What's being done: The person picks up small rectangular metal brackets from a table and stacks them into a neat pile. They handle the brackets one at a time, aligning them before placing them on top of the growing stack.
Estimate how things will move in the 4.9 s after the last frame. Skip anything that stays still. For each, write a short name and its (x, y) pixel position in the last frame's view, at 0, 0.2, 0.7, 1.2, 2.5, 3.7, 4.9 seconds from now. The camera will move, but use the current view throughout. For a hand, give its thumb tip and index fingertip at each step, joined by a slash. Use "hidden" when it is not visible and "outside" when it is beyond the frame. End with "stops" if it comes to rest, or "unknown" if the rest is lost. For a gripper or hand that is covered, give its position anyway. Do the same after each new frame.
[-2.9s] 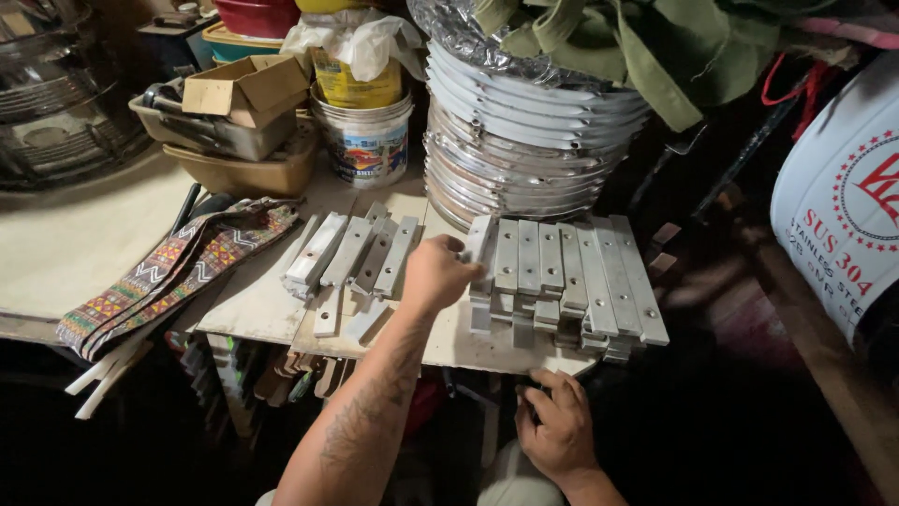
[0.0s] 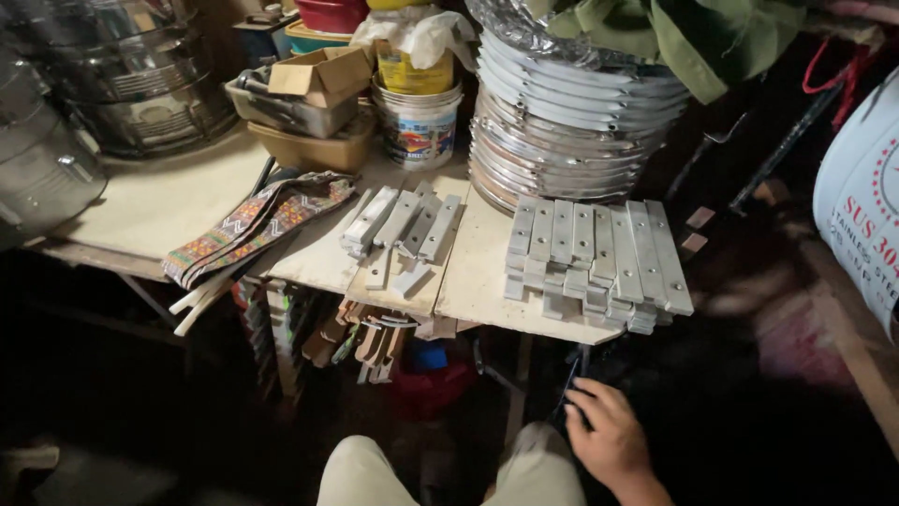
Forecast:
metal bar with two holes: (420, 225) (420, 225) (420, 225) (420, 225) (431, 207) (501, 238) (491, 256)
right hand: (573, 405)/(569, 393) (529, 400)/(525, 382) (516, 369)/(512, 340) (512, 359)/(509, 348) (520, 355)/(517, 348) stops

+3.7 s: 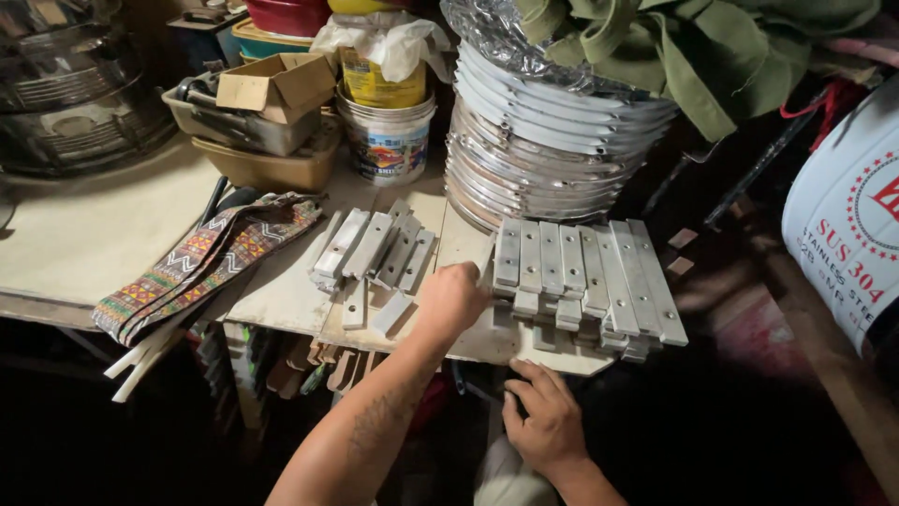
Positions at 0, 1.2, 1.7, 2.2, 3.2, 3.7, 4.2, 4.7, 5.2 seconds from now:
metal bar with two holes: (487, 264) (482, 287) (472, 295) (539, 332) (689, 277) (667, 270) (656, 267) (663, 269) (664, 267)
metal bar with two holes: (368, 245) (368, 245) (368, 245) (368, 245) (368, 245) (368, 245) (368, 245) (386, 224) (380, 243)
left hand: (476, 291)/(467, 292) (473, 310)/(475, 300) (464, 313)/(461, 304) (524, 406)/(518, 389) (492, 432)/(487, 411) (416, 372)/(409, 359) (362, 262)/(352, 251) (370, 246)/(368, 247) (441, 290)/(435, 296)
right hand: (512, 394)/(505, 386) (517, 394)/(512, 386) (518, 397)/(512, 387) (541, 380)/(532, 359) (691, 295)/(688, 282) (664, 276)/(666, 275) (657, 274)/(663, 271) (660, 278)/(665, 272) (663, 282)/(669, 274)

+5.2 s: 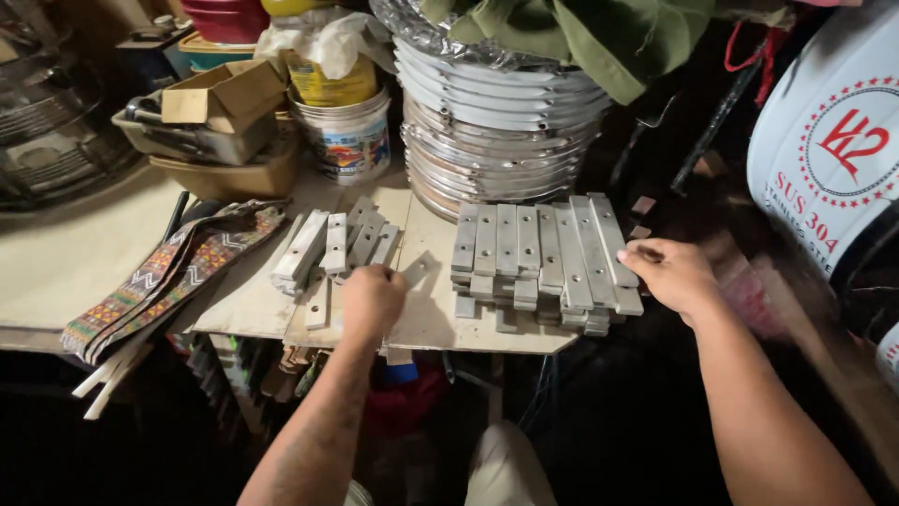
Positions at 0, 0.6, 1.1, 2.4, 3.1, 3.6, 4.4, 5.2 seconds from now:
metal bar with two holes: (382, 250) (426, 286) stops
metal bar with two holes: (336, 242) (351, 230) (440, 204) (496, 218) (485, 240) stops
metal bar with two holes: (301, 246) (301, 246) (301, 246) (301, 246) (309, 237) (357, 220) (571, 237) (570, 241)
left hand: (401, 282)/(398, 288) (341, 255)/(339, 250) (452, 235)/(444, 227) (496, 214)/(496, 213) (299, 260)/(299, 262) (344, 225)/(346, 228) (573, 250)/(573, 252) (392, 247)/(386, 242)

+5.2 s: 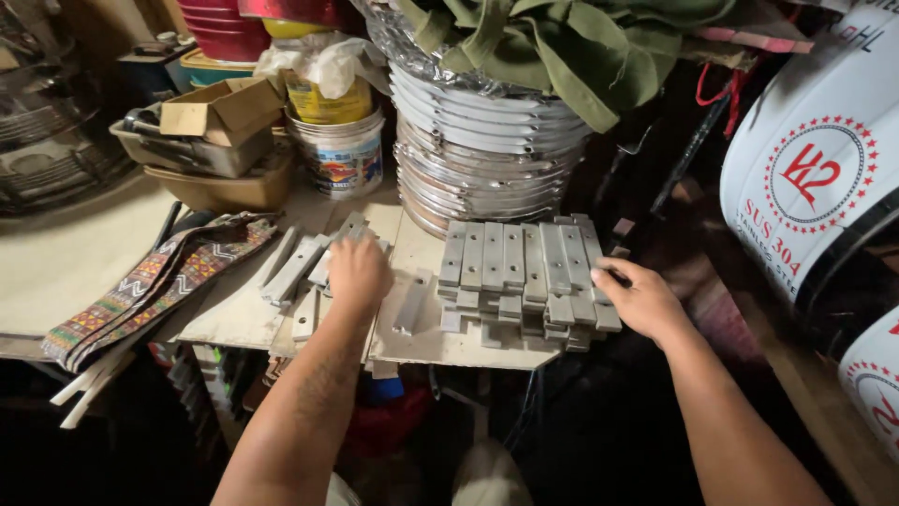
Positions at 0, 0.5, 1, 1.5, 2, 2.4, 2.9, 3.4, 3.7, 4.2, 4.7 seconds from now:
metal bar with two holes: (372, 262) (375, 257) (376, 256) (377, 235) (535, 239) (535, 232) (514, 226) (514, 234) (515, 241) stops
metal bar with two holes: hidden hidden hidden hidden (357, 260) (357, 260) (357, 260) (357, 260) (357, 260) (373, 241) (388, 224)
left hand: (380, 261)/(374, 256) (368, 266)/(363, 268) (374, 271)/(367, 275) (383, 259)/(364, 248) (530, 255)/(521, 260) (535, 243)/(522, 244) (513, 228)/(503, 236) (501, 236)/(501, 240) (505, 241)/(498, 244) (372, 245)/(371, 245) (388, 247)/(377, 233)
right hand: (590, 272)/(595, 263) (622, 268)/(621, 264) (629, 383)/(617, 379) (640, 336)/(631, 340) (586, 286)/(593, 272) stops

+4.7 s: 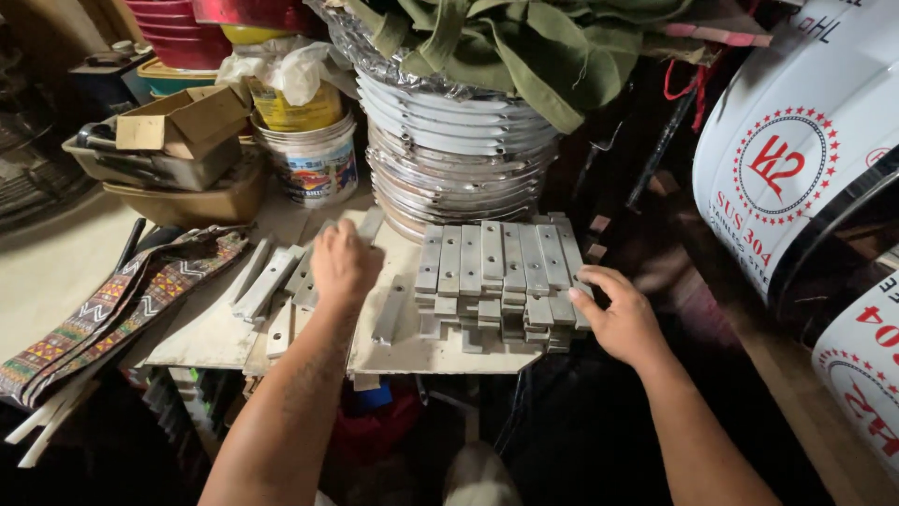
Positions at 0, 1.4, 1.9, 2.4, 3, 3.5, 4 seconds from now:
metal bar with two holes: (365, 232) (471, 256) stops
metal bar with two holes: hidden (323, 238) (328, 236) (510, 225) (583, 263) (576, 264) (577, 259)
left hand: (367, 255)/(355, 241) (330, 264)/(326, 270) (331, 250)/(335, 258) (503, 231)/(491, 216) (467, 249)/(456, 236) (335, 238)/(325, 234) (319, 281)/(313, 272)
right hand: (572, 290)/(579, 275) (571, 292)/(578, 278) (571, 293)/(579, 279) (542, 251)/(547, 244) (590, 261)/(595, 253) (580, 258)/(586, 254) (611, 244)/(590, 256)

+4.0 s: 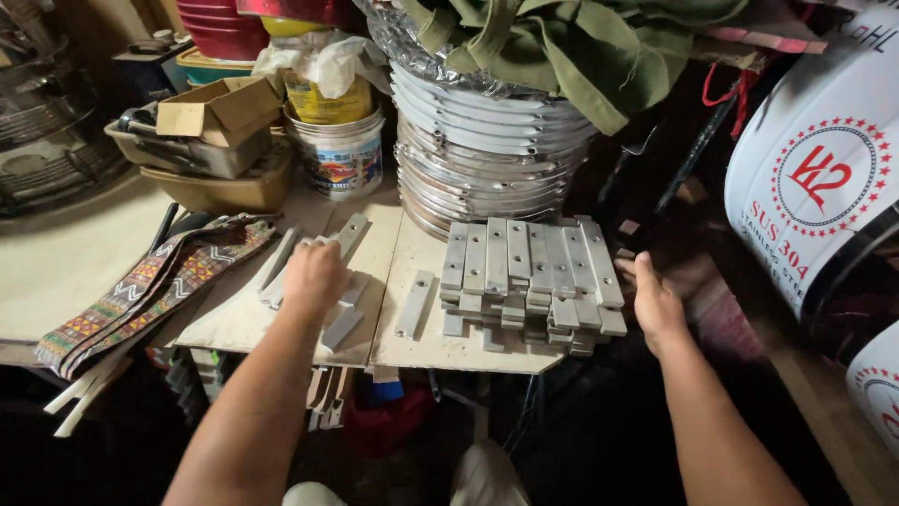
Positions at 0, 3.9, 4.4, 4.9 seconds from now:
metal bar with two holes: (344, 240) (476, 252) stops
left hand: (340, 273)/(334, 264) (330, 273)/(323, 264) (324, 273)/(316, 271) (258, 272)/(254, 280)

